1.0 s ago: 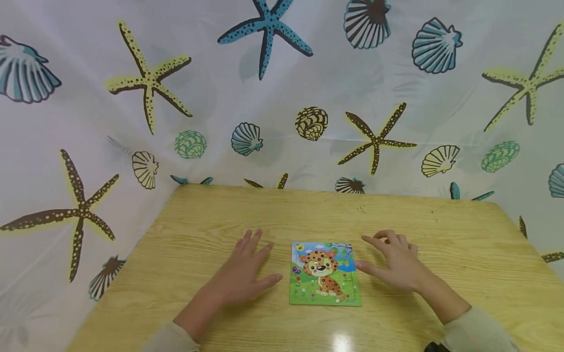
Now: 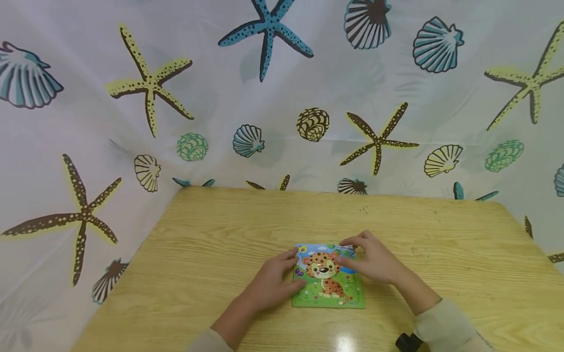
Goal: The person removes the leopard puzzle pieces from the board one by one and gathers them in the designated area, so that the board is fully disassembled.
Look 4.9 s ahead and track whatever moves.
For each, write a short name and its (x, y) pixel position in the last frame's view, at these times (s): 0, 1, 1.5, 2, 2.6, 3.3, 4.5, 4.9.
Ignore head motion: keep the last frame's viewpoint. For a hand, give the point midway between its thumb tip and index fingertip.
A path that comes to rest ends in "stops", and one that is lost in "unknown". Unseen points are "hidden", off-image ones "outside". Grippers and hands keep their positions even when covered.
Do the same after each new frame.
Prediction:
puzzle piece with leopard ear and sky: (308, 257) (308, 257) (308, 257) (309, 255) (309, 255) (313, 250) (354, 244) (366, 246)
left hand: (286, 259) (288, 264) (288, 269) stops
right hand: (318, 244) (293, 248) (290, 250) (289, 250) (290, 249) (295, 240) (335, 234) (345, 236)

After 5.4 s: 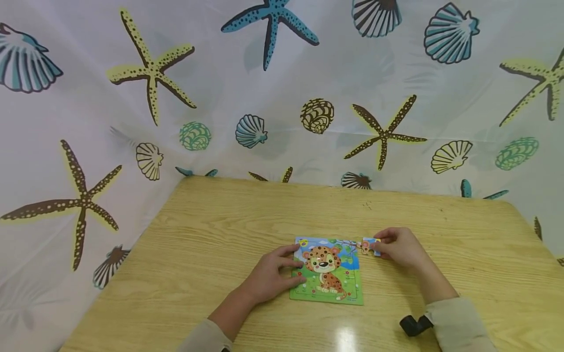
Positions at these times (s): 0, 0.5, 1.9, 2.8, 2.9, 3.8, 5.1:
right hand: (348, 236) (349, 236) (309, 239) (297, 245) (297, 245) (300, 241) (316, 233)

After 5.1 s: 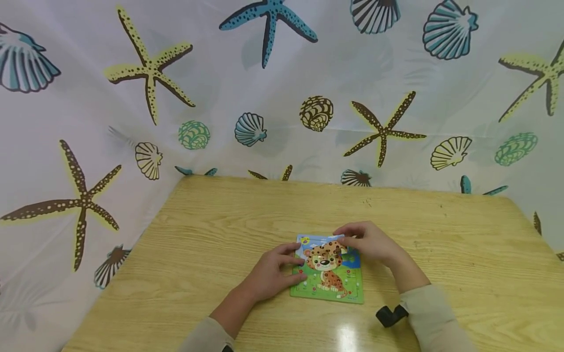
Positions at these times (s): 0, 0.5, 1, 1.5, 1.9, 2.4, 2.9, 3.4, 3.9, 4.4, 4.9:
puzzle piece with spotted leopard forehead: (331, 243) (356, 236) (381, 239) (393, 241) (398, 246) stops
right hand: (316, 231) (337, 224) (357, 228) (368, 230) (371, 236) (373, 238) (364, 228) (349, 231) (330, 241) (319, 247) (316, 250)

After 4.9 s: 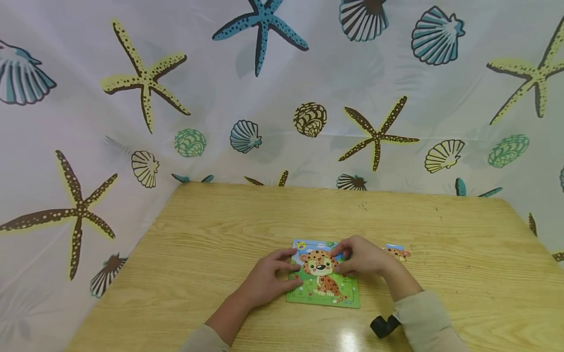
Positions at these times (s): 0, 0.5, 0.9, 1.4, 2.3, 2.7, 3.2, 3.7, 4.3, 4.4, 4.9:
blue and green puzzle piece: (339, 254) (340, 253) (341, 252) (343, 249) (356, 244) (371, 236) (390, 234) (403, 239) (422, 248) (425, 250) (428, 254)
right hand: (312, 255) (313, 254) (316, 247) (322, 236) (340, 229) (355, 223) (371, 223) (383, 227) (398, 237) (399, 239) (399, 243)

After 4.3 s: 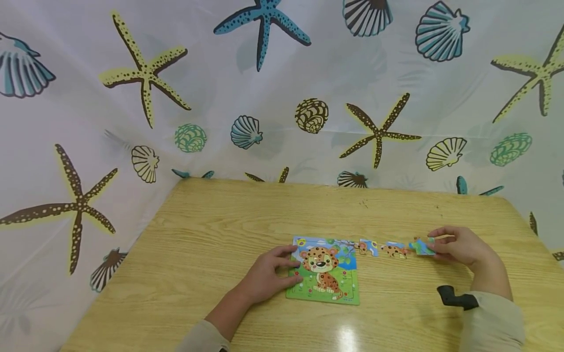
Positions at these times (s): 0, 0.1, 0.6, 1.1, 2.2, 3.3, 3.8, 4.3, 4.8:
right hand: (398, 235) (399, 237) (399, 240) (395, 238) (361, 227) (320, 235) (305, 245) (294, 251) (292, 253)

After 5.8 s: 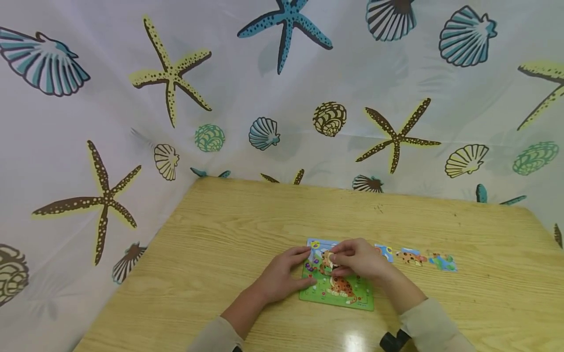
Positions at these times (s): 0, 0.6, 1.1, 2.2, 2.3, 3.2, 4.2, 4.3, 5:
puzzle piece with leopard cheek: (321, 259) (336, 262) (352, 264) (382, 271) (382, 272) (382, 271) hidden hidden hidden
right hand: (311, 246) (324, 251) (337, 254) (363, 256) (362, 256) (362, 259) (343, 252) (337, 251) (319, 252)

